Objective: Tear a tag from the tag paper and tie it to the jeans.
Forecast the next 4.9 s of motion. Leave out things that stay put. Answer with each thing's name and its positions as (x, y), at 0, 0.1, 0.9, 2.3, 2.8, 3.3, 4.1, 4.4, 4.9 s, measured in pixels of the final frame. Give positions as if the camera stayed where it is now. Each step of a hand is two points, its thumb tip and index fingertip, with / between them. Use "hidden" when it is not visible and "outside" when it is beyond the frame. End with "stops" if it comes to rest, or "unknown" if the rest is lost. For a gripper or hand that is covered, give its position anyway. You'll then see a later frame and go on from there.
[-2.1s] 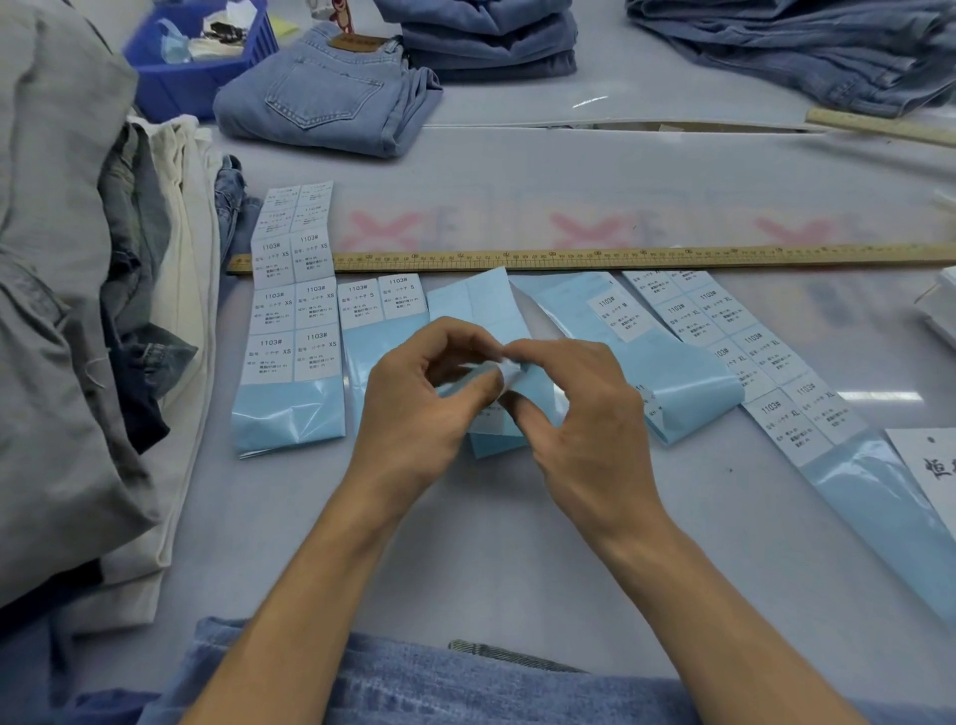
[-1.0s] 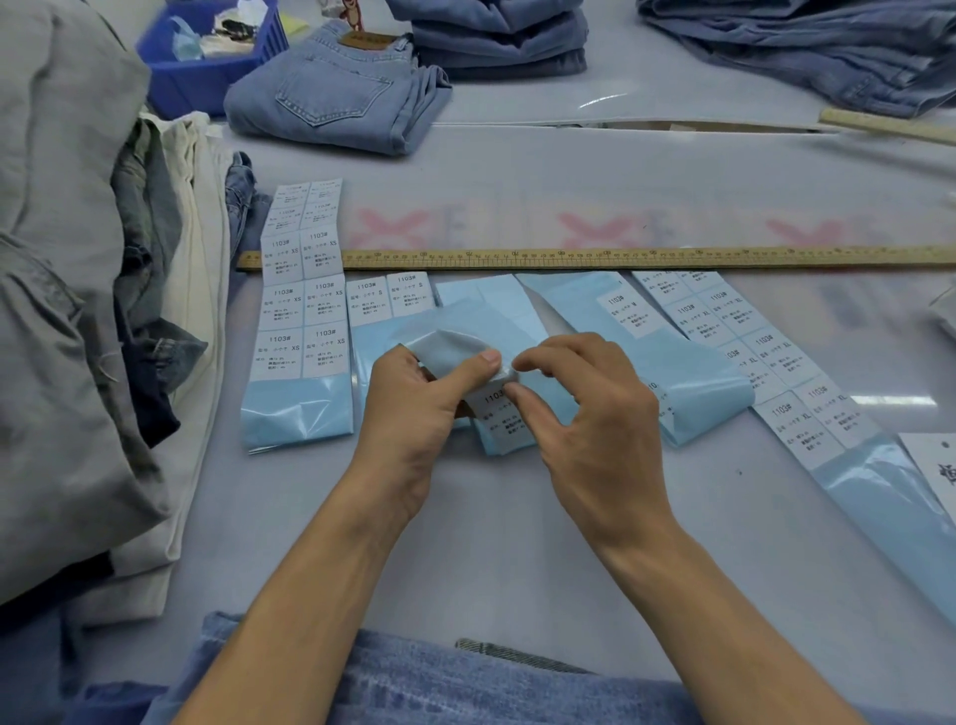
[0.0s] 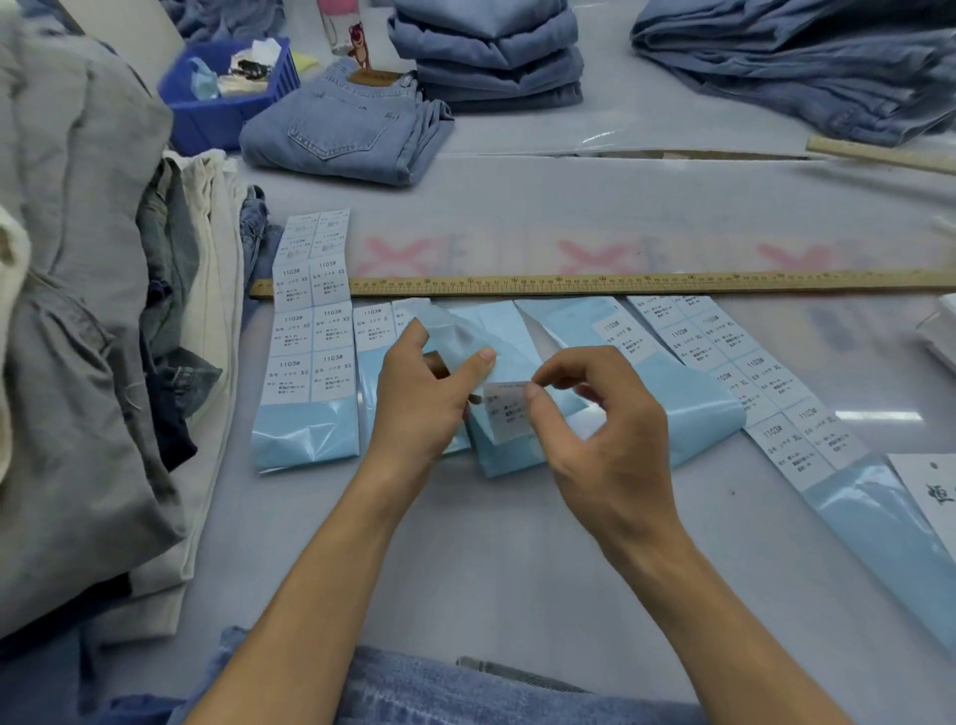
white size sticker: (508, 410) (528, 386) (857, 300) outside outside outside (789, 322) (773, 331) (846, 290)
blue sticker backing sheet: (485, 351) (490, 368) (492, 385) stops
white hang tag: hidden hidden hidden hidden hidden hidden (745, 409) (732, 405) outside
white hang tag: (932, 496) (932, 496) (932, 496) (932, 496) (932, 496) outside (697, 317) (702, 303) outside
left hand: (486, 352)/(467, 341) (477, 352)/(455, 341) (808, 283)/(804, 260) unknown
right hand: (534, 392)/(541, 383) (564, 373)/(572, 367) (903, 282)/(903, 282) outside outside outside (799, 321)/(833, 326) (806, 335)/(818, 338) unknown

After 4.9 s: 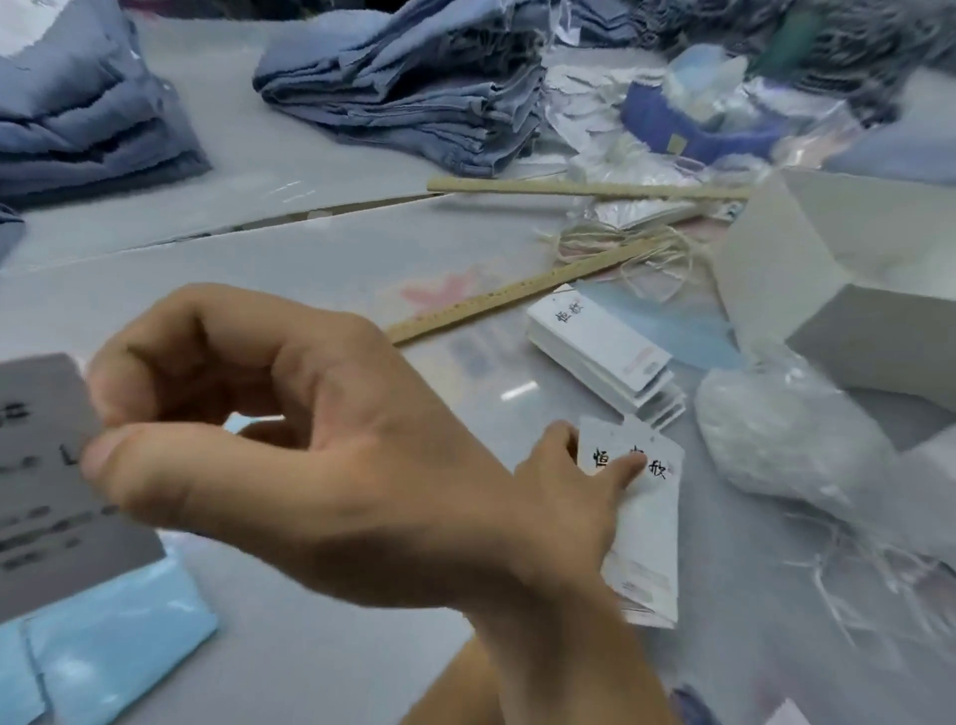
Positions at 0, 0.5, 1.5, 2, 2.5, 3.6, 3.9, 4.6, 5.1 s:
white size sticker: (289, 428) (275, 385) (226, 500) (243, 488) (374, 721) hidden hidden hidden hidden
white hang tag: (600, 478) (395, 495) (231, 456) (255, 433) (338, 636) outside outside outside outside
white hang tag: (645, 523) (782, 593) stops
left hand: (631, 444)/(587, 461) (363, 434)/(356, 422) (216, 452)/(154, 405) (201, 445)/(173, 424) (300, 621)/(290, 623) outside outside outside outside

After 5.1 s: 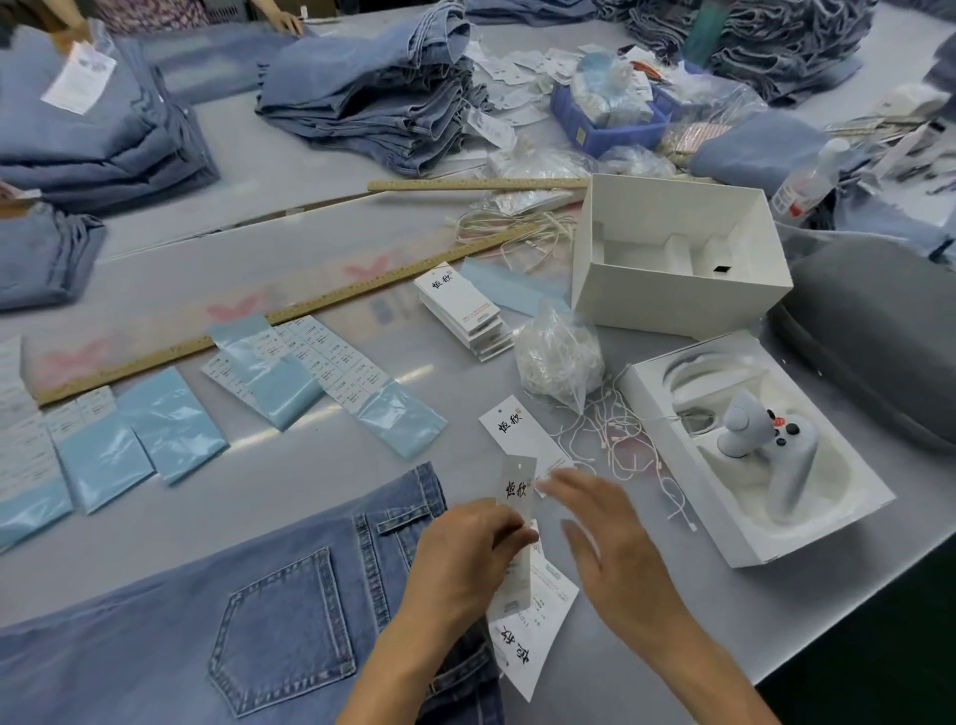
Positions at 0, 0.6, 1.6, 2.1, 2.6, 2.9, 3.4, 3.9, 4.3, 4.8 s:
white hang tag: (512, 538) (501, 568) (516, 576) (496, 565) (503, 533) (489, 521) (532, 598) (520, 614) stops
white tag string: (535, 516) (523, 537) (543, 503) (499, 523) (466, 487) (444, 508) (459, 651) (453, 654) (461, 658) (448, 639)
left hand: (534, 525)/(527, 530) (526, 548)/(524, 547) (508, 538)/(514, 492) (483, 524)/(488, 504) (454, 497)/(463, 470) (450, 518)/(443, 496) (465, 665)/(448, 661) (444, 643)/(458, 633) (442, 643)/(464, 650) (403, 589)/(408, 598)
right hand: (572, 519)/(541, 480) (516, 536)/(523, 551) (517, 493)/(521, 499) (493, 519)/(492, 523) (472, 513)/(472, 466) (451, 515)/(455, 512) (482, 665)/(487, 671) (449, 669)/(447, 665) (458, 676)/(458, 682) (502, 646)/(496, 655)

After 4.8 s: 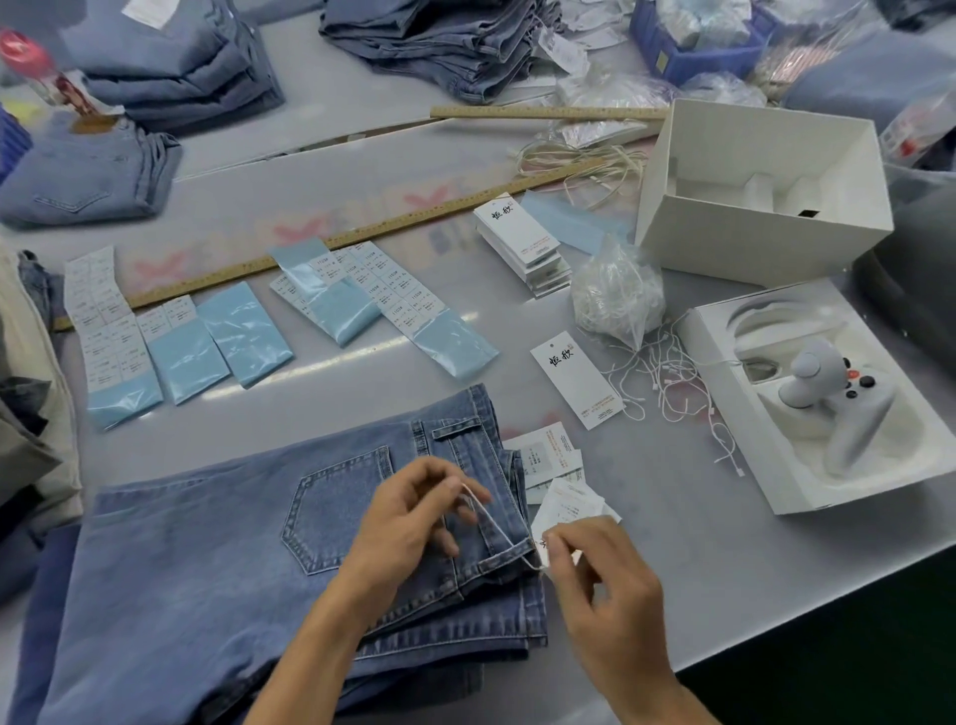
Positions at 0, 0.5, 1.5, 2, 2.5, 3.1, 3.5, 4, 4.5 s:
white hang tag: (565, 516) (565, 516) (560, 544) (552, 547) (554, 551) (551, 559) (542, 556) stops
white tag string: (500, 528) (491, 503) (500, 508) (522, 510) (541, 513) (538, 514) (532, 511) (531, 516) (532, 507)
left hand: (460, 482)/(464, 490) (451, 440)/(461, 439) (474, 433)/(478, 433) (510, 470)/(518, 462) (531, 504)/(532, 485) (536, 517)/(533, 504) (531, 507)/(522, 494) stops
right hand: (551, 538)/(545, 546) (548, 553)/(546, 525) (557, 528)/(553, 509) (550, 548)/(544, 542) (558, 511)/(545, 518) (545, 511)/(529, 521) (542, 506)/(527, 516) (544, 502)/(527, 504) (539, 503)/(524, 500)

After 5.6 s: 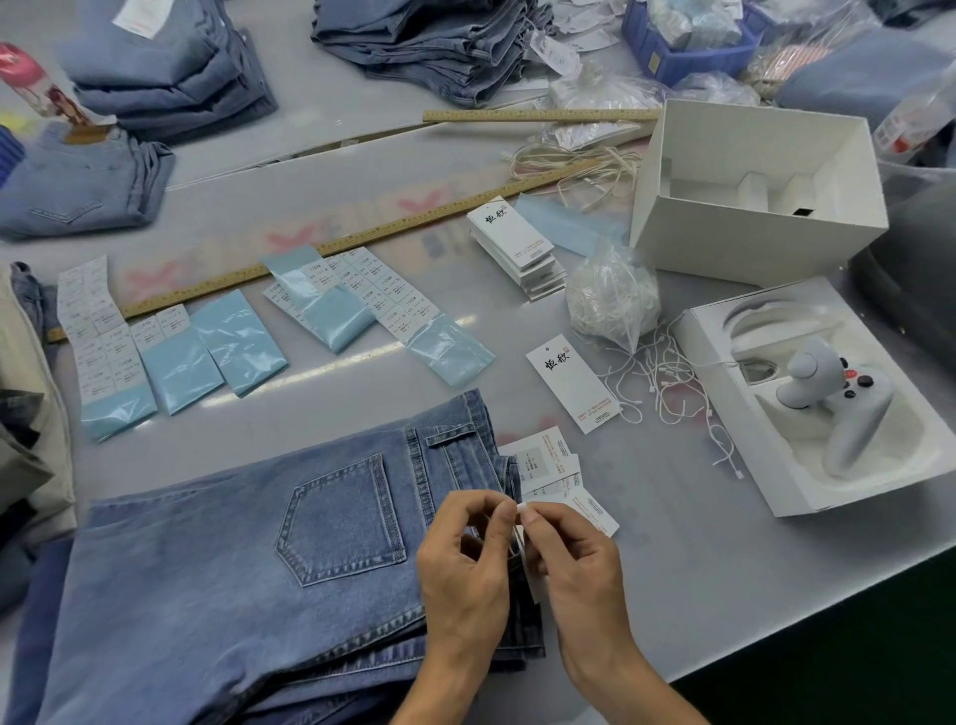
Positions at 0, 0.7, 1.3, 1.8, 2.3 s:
white hang tag: (532, 568) (536, 563) (545, 565) (552, 563) (538, 526)
white tag string: (520, 520) (526, 513) (521, 514) (526, 546) (484, 508)
left hand: (509, 503)/(513, 511) (516, 513)/(523, 512) (518, 517)/(516, 509) (536, 551)/(528, 531) (480, 497)/(478, 492)
right hand: (524, 513)/(509, 515) (530, 508)/(515, 513) (523, 508)/(510, 514) (526, 546)/(531, 565) (487, 530)/(484, 503)

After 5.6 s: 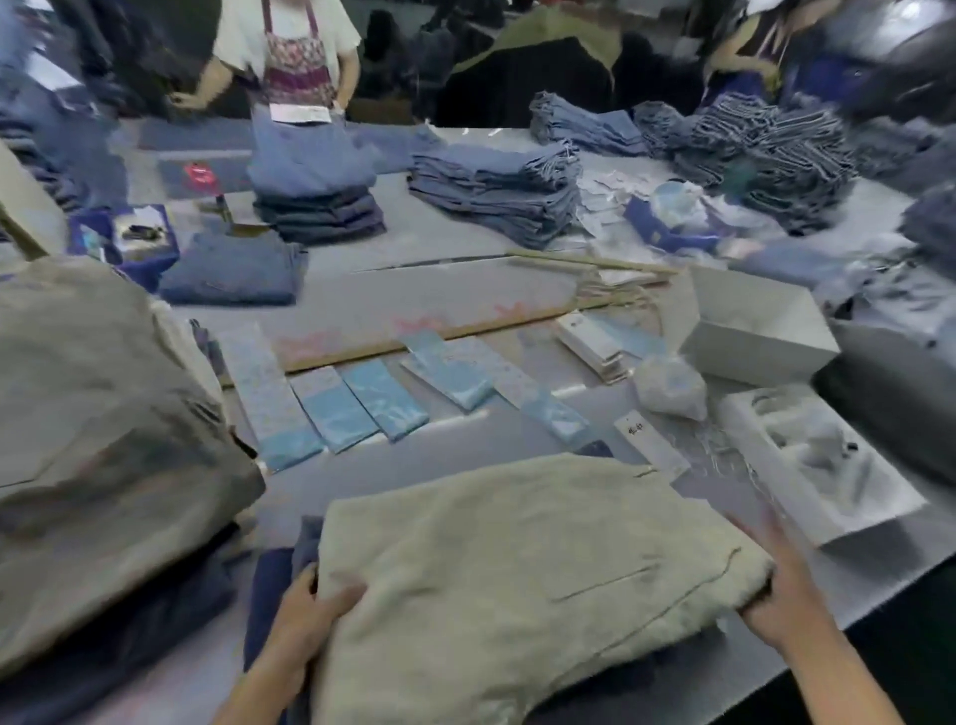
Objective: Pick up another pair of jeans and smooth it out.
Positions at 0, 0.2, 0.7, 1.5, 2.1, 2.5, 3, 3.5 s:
cream folded jeans: (523, 583) (518, 581) (477, 579) (476, 575) (477, 584) (483, 586) (458, 563) (458, 563)
left hand: (373, 589)/(348, 574) (350, 560)/(341, 546) (453, 540)/(431, 506) (584, 495)/(600, 476) (620, 463)/(608, 446) (629, 466)/(616, 444) (588, 529)/(573, 507) (461, 501)/(458, 497)
right hand: (746, 497)/(687, 503) (707, 532)/(715, 487) (672, 501)/(692, 467) (665, 561)/(649, 530) (648, 497)/(639, 481) (656, 494)/(649, 479) (621, 515)/(609, 473) (573, 432)/(563, 434)

